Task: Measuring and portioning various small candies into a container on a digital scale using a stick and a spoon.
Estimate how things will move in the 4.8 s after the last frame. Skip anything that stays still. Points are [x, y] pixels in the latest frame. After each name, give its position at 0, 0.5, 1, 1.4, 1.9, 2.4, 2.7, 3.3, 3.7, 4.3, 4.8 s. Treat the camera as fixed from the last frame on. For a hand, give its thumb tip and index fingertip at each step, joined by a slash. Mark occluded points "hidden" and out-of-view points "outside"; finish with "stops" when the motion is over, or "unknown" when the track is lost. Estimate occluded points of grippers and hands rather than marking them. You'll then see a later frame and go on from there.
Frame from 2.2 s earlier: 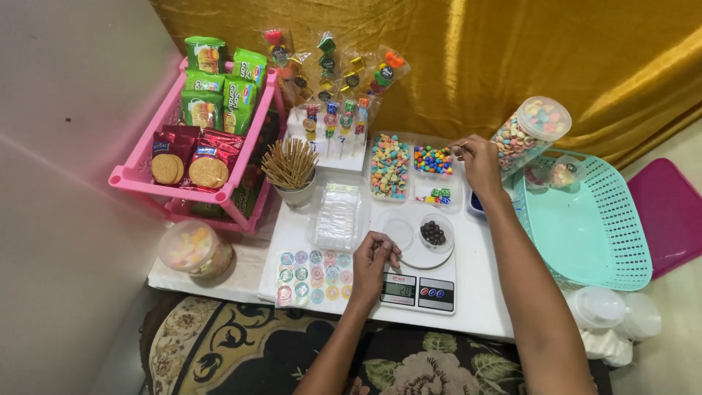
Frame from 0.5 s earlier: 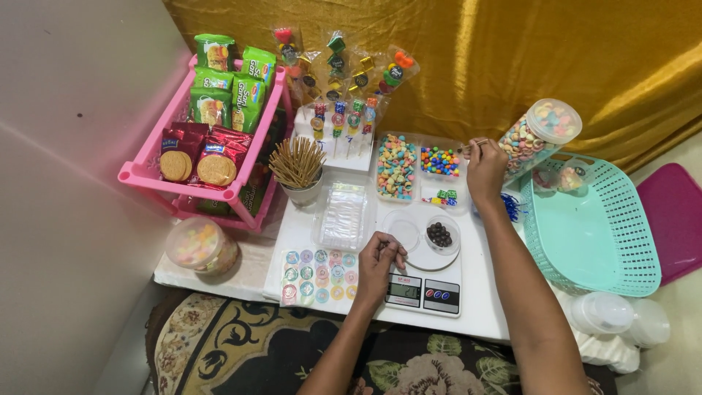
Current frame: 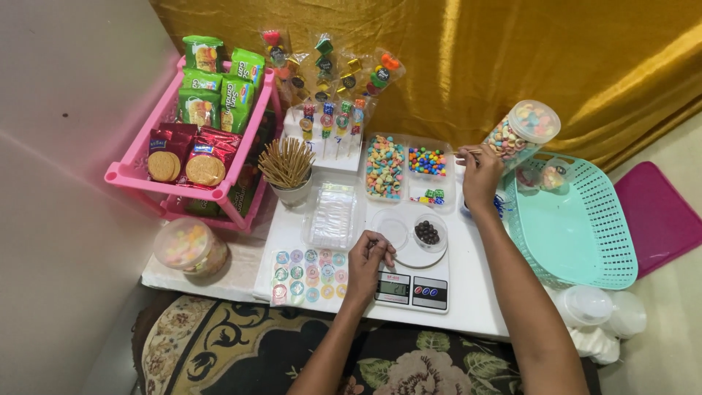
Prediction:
pair of thin wooden sticks: [465, 151] [451, 152] [451, 153] [471, 153] [467, 249] [462, 260] [488, 226] [455, 148] stops
right hand: [463, 149]/[458, 150] [446, 151]/[441, 150] [447, 152]/[443, 151] [468, 151]/[460, 156] [472, 247]/[464, 250] [458, 255]/[453, 252] [488, 218]/[478, 220] [453, 147]/[449, 149] [450, 140]/[448, 143] [443, 141]/[443, 147] [449, 143]/[445, 149]

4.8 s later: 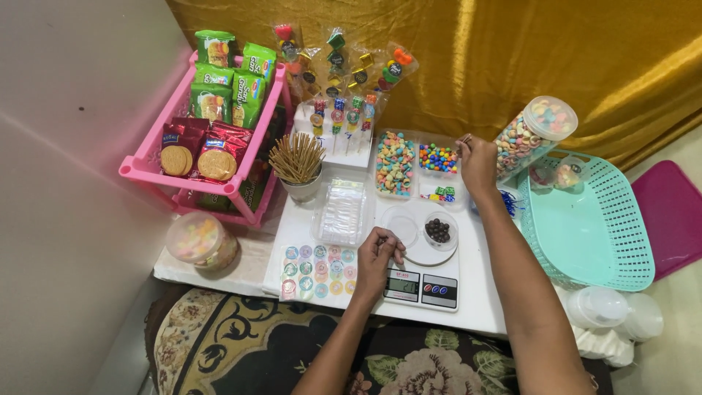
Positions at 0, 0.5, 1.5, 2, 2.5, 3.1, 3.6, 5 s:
pair of thin wooden sticks: [461, 143] [470, 146] [458, 138] [490, 153] [473, 254] [482, 267] [510, 252] [453, 145]
right hand: [459, 141]/[455, 147] [468, 142]/[464, 144] [454, 140]/[453, 143] [491, 150]/[483, 153] [472, 248]/[462, 252] [474, 256]/[467, 255] [517, 251]/[503, 246] [448, 140]/[446, 140]

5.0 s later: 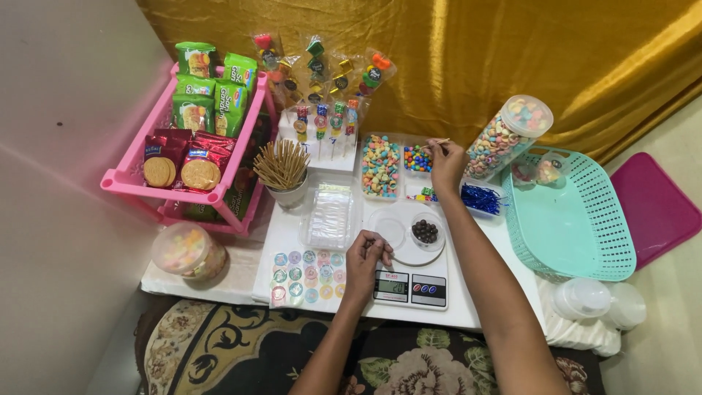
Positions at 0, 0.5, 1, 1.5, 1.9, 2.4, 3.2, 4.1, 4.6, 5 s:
pair of thin wooden sticks: [435, 145] [437, 148] [446, 151] [434, 144] [458, 149] [477, 231] [484, 214] [453, 147] [447, 159] [439, 159]
right hand: [431, 141]/[428, 141] [439, 144]/[436, 143] [439, 150]/[437, 149] [427, 143]/[425, 143] [460, 149]/[456, 148] [479, 224]/[468, 231] [494, 209]/[477, 213] [451, 147]/[444, 148] [439, 162]/[434, 161] [434, 161]/[429, 160]

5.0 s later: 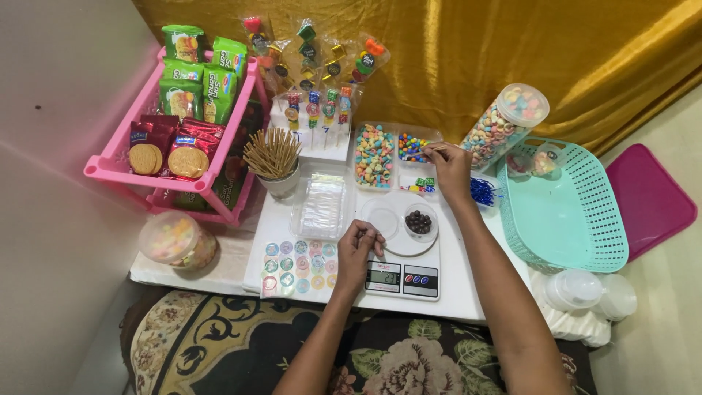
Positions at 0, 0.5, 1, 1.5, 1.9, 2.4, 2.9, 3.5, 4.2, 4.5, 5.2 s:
pair of thin wooden sticks: [432, 148] [442, 151] [458, 226] [472, 222] [458, 225] [473, 214] [440, 147] [428, 139] [441, 150] [432, 148] [432, 150]
right hand: [427, 151]/[422, 150] [438, 150]/[432, 149] [460, 221]/[452, 226] [483, 218]/[466, 223] [462, 222]/[452, 228] [484, 209]/[469, 214] [432, 145]/[428, 148] [422, 138]/[419, 137] [434, 149]/[429, 146] [427, 148]/[423, 146] [425, 149]/[420, 147]

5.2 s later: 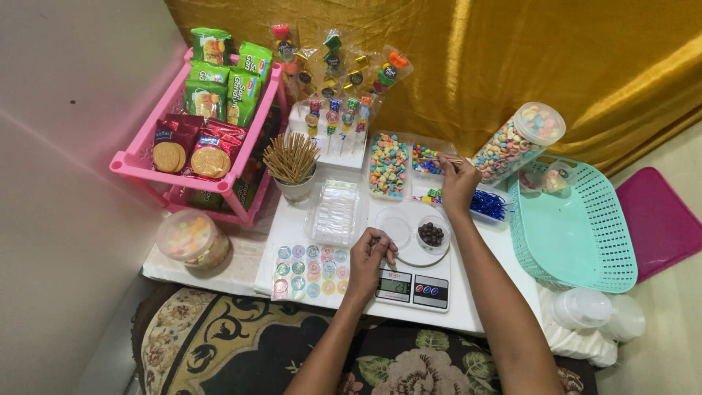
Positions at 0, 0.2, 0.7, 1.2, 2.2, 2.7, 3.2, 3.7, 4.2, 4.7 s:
pair of thin wooden sticks: [448, 160] [465, 178] [473, 239] [473, 242] [475, 165] [464, 159] [456, 155] [452, 154] [463, 157] [452, 153]
right hand: [440, 159]/[435, 157] [462, 176]/[456, 177] [480, 233]/[468, 239] [477, 234]/[465, 241] [468, 161]/[460, 166] [456, 161]/[454, 161] [447, 156]/[447, 159] [443, 156]/[444, 157] [454, 158]/[453, 160] [444, 153]/[443, 157]

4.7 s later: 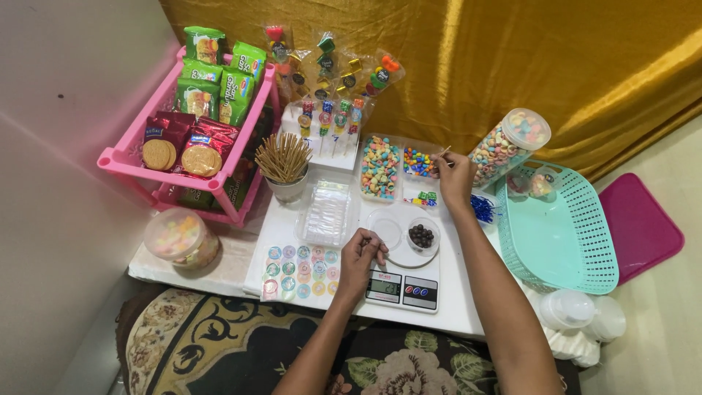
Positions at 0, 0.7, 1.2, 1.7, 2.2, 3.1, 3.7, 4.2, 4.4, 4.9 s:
pair of thin wooden sticks: [441, 156] [442, 153] [441, 156] [436, 154] [435, 155] [462, 247] [478, 234] [454, 161] [447, 161] [435, 163]
right hand: [433, 156]/[432, 159] [434, 157]/[433, 160] [435, 159]/[433, 163] [428, 158]/[428, 169] [427, 161]/[430, 169] [461, 243]/[455, 247] [480, 228]/[469, 227] [450, 160]/[448, 160] [438, 162]/[438, 161] [428, 164]/[428, 165]

